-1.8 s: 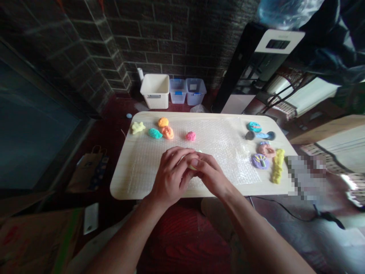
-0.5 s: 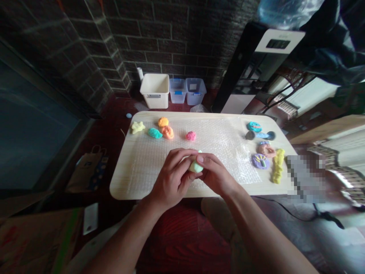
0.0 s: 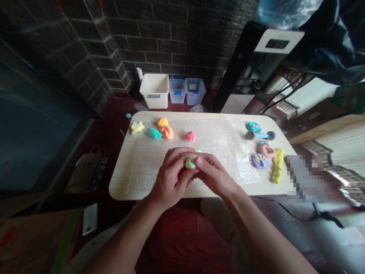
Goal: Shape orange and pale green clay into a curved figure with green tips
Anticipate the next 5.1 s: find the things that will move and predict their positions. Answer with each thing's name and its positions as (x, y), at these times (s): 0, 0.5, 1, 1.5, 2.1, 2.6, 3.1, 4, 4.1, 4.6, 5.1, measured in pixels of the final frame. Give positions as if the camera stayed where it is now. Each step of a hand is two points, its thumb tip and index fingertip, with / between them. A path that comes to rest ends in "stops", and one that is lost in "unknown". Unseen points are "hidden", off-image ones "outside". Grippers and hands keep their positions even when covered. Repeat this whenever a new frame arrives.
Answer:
pale green clay piece: (191, 163) (192, 162) (194, 165) (192, 169) (192, 168) (190, 166) (188, 164) (185, 161) (185, 162) (185, 162) (176, 151)
left hand: (196, 166)/(201, 159) (194, 166)/(201, 155) (199, 168)/(202, 158) (200, 174)/(204, 161) (193, 169)/(200, 160) (196, 170)/(201, 159) (196, 169)/(200, 158) (187, 158)/(190, 160) (186, 157)/(189, 162) (187, 158)/(190, 163) (182, 154)/(179, 151)
right hand: (195, 158)/(183, 169) (190, 163)/(183, 168) (194, 159)/(188, 168) (191, 167)/(188, 173) (191, 170)/(183, 170) (190, 169)/(184, 167) (189, 167)/(186, 164) (182, 170)/(181, 152) (182, 171)/(180, 153) (182, 171)/(180, 154) (204, 146)/(204, 140)

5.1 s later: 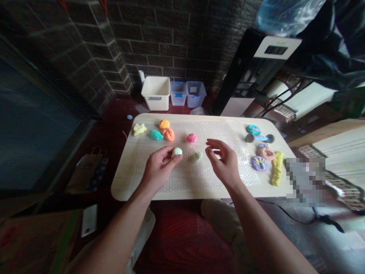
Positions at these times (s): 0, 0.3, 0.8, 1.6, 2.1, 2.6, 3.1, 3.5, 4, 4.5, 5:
pale green clay piece: (177, 153) (182, 155) (170, 160) hidden hidden hidden hidden hidden hidden hidden (168, 160)
pale green clay piece: (198, 156) (199, 157) (192, 155) (184, 157) (188, 160) (184, 155) (183, 156) (190, 158) (188, 156) (185, 158) (184, 161)
left hand: (183, 156)/(181, 152) (186, 158)/(184, 150) (170, 162)/(172, 160) (189, 159)/(191, 157) (190, 161)/(197, 162) (190, 155)/(193, 154) (190, 157)/(190, 153) (198, 165)/(191, 155) (194, 161)/(189, 156) (191, 162)/(188, 154) (186, 164)/(191, 161)
right hand: (205, 148)/(205, 142) (192, 162)/(195, 149) (190, 161)/(191, 149) (186, 166)/(185, 152) (192, 165)/(186, 154) (192, 158)/(190, 153) (191, 159)/(185, 156) (191, 159)/(188, 155) (192, 157)/(189, 154) (189, 162)/(187, 156) (185, 163)/(184, 158)

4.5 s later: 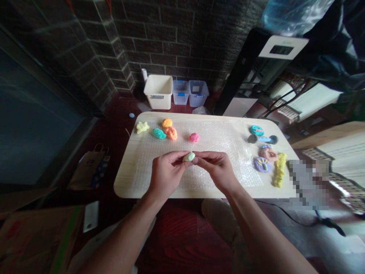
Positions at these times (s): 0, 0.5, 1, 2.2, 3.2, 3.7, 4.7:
left hand: (195, 162)/(192, 153) (189, 164)/(195, 160) (187, 154)/(175, 173) (196, 158)/(196, 163) (197, 161)/(198, 164) (196, 160)/(198, 160) (195, 158)/(197, 161)
right hand: (193, 161)/(191, 155) (188, 162)/(187, 158) (199, 153)/(194, 154) (185, 173)/(185, 153) stops

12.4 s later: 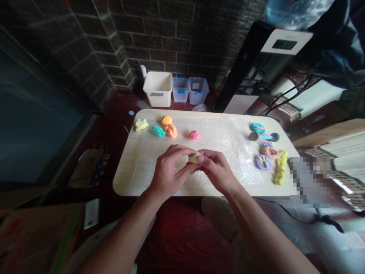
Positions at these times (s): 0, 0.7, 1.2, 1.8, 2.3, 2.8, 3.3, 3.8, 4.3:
pale green clay piece: (194, 158) (193, 160) (192, 157) (193, 159) (185, 150) (181, 150) (176, 149) (176, 152) (177, 154)
left hand: (199, 162)/(201, 155) (201, 165)/(204, 153) (196, 160)/(198, 148) (192, 160)/(201, 153) (191, 155)/(192, 142) (163, 134)/(162, 159) (176, 143)/(182, 142) (181, 148)/(188, 142) (181, 151)/(189, 144)
right hand: (196, 158)/(190, 161) (194, 158)/(188, 162) (199, 152)/(188, 159) (195, 155)/(187, 164) (203, 145)/(190, 154) (204, 141)/(194, 150) (198, 141)/(189, 151) (197, 144)/(192, 151) (186, 161)/(189, 138)

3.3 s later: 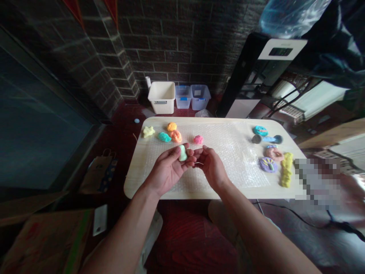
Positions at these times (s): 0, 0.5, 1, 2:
pale green clay piece: (182, 153) (183, 155) (184, 157) (198, 158)
left hand: (183, 148)/(188, 146) (187, 152)/(194, 146) (187, 154)/(195, 148) (204, 163)/(205, 156)
right hand: (203, 145)/(194, 154) (202, 148)/(197, 155) (193, 164)/(194, 143) (200, 161)/(198, 155)

